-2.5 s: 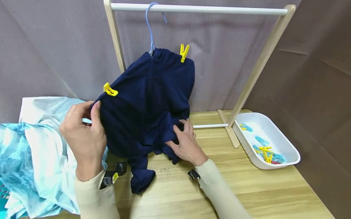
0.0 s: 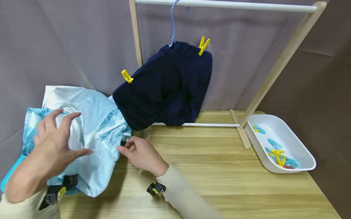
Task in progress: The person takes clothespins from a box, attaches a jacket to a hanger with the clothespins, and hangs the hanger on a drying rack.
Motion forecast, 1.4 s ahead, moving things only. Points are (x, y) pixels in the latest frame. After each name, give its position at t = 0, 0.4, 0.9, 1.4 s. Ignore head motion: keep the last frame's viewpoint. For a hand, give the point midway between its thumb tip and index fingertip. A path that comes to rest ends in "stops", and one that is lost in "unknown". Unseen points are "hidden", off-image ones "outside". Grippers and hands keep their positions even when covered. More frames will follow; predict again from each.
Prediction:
left hand: (92, 129) (65, 127) (73, 126) unknown
right hand: (129, 148) (121, 150) (121, 144) unknown

